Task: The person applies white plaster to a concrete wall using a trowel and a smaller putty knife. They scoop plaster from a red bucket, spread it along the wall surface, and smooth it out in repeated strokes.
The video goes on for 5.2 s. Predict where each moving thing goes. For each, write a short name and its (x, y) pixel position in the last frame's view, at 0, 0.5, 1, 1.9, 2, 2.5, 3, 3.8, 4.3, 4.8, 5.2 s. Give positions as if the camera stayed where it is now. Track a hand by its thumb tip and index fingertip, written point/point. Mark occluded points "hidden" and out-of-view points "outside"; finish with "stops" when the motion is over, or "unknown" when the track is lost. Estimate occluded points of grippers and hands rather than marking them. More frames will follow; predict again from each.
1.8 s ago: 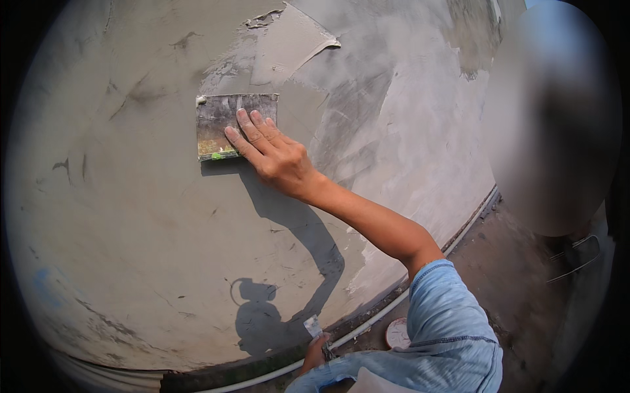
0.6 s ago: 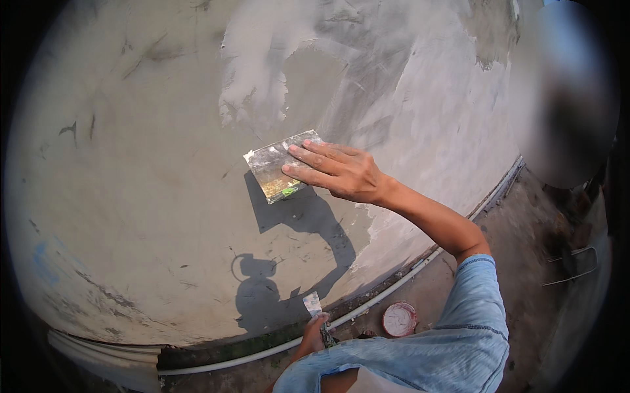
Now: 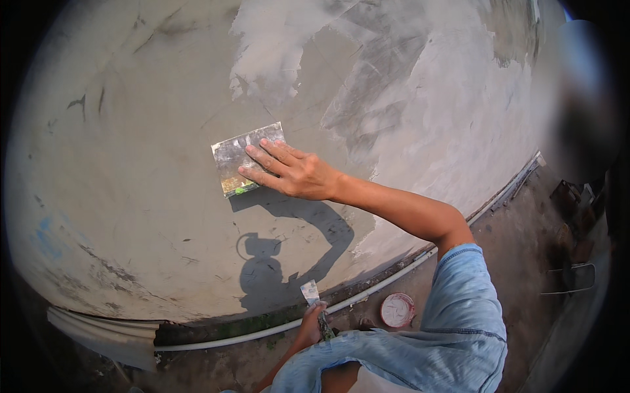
wide rectangular metal trowel: (250, 158) (274, 160) (348, 50) (283, 186) (396, 84) (261, 191) (270, 75) (289, 64) (276, 16) outside (252, 9)
left hand: (323, 305)/(324, 304) (321, 308)/(322, 309) (318, 309)/(319, 309) (321, 306)/(322, 306) (320, 306)/(320, 306) (324, 305)/(325, 306) (320, 306)/(321, 306) (317, 296)/(317, 295) (316, 299)/(317, 300) (314, 297)/(314, 298) (316, 291)/(316, 292)
right hand: (270, 169)/(241, 166) (296, 171)/(271, 162) (353, 78)/(354, 44) (316, 183)/(292, 170) (385, 111)/(386, 84) (286, 195)/(262, 181) (298, 99)/(278, 71) (325, 89)/(308, 57) (291, 45)/(285, 12) (463, 6)/outside (280, 24)/outside

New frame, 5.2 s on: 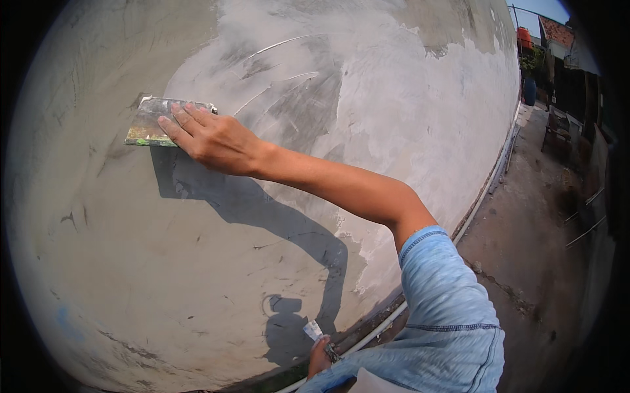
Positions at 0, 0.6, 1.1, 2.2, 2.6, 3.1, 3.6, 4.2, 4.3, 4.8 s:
wide rectangular metal trowel: (165, 122) (422, 28) (194, 106) outside outside (152, 109) (202, 42) (195, 26) (156, 53) (134, 172)
small putty knife: (318, 337) (331, 331) (336, 325) hidden hidden hidden (323, 340) (319, 345) (318, 346) (317, 340)
left hand: (324, 338)/(325, 338) (340, 330)/(341, 332) (345, 325)/(346, 325) unknown
right hand: (193, 125)/(170, 109) (416, 36)/(417, 37) (211, 114)/(191, 102) outside outside (187, 95)/(163, 87) (222, 64)/(212, 38) (198, 41)/(192, 17) (161, 76)/(161, 46) (159, 188)/(147, 167)

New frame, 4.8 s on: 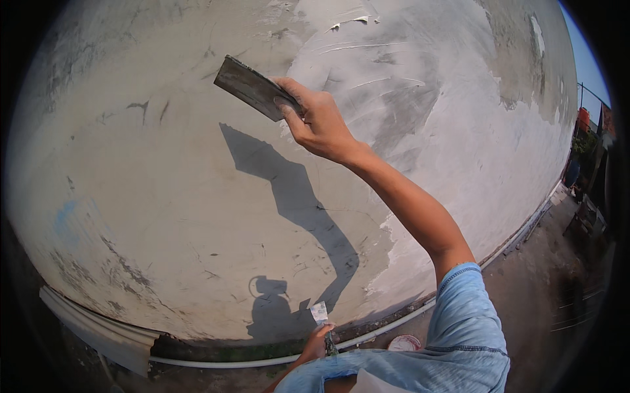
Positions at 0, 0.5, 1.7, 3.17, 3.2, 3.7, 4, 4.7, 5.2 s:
wide rectangular metal trowel: (256, 88) (250, 37) (432, 37) (367, 106) (405, 104) (322, 166) (434, 89) (378, 95) (451, 61)
small putty knife: (323, 320) (315, 327) (299, 337) (294, 341) (294, 340) (316, 337) (314, 348) (285, 333) (292, 330)
left hand: (331, 325)/(331, 325) (324, 330)/(326, 331) (306, 336)/(307, 336) (300, 341)/(301, 341) (300, 342)/(301, 341) (322, 339)/(323, 338) (321, 348)/(322, 348) (292, 335)/(292, 335) (299, 333)/(299, 333)
right hand: (278, 113)/(269, 91) (272, 61)/(255, 34) (428, 55)/(436, 35) (369, 144)/(363, 128) (396, 128)/(395, 111) (337, 182)/(326, 170) (426, 115)/(435, 93) (379, 130)/(379, 101) (449, 72)/(453, 63)

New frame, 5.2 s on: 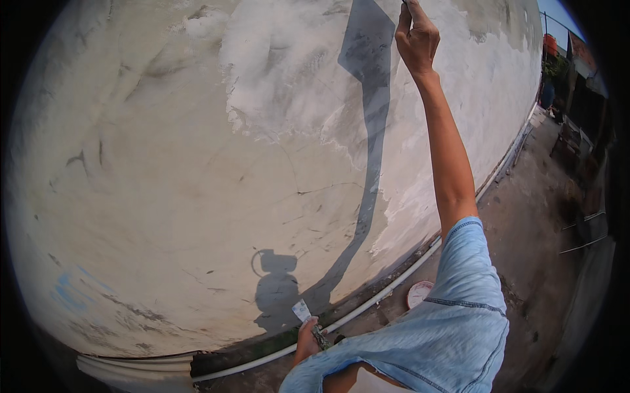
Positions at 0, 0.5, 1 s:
wide rectangular metal trowel: (406, 3) (294, 187) (309, 88)
small putty knife: (307, 318) (326, 313) (326, 321)
left hand: (315, 319)/(315, 319) (333, 314)/(334, 314) (334, 321)/(334, 321)
right hand: (405, 15)/(408, 4) (320, 189)/(299, 190) (332, 111)/(310, 95)

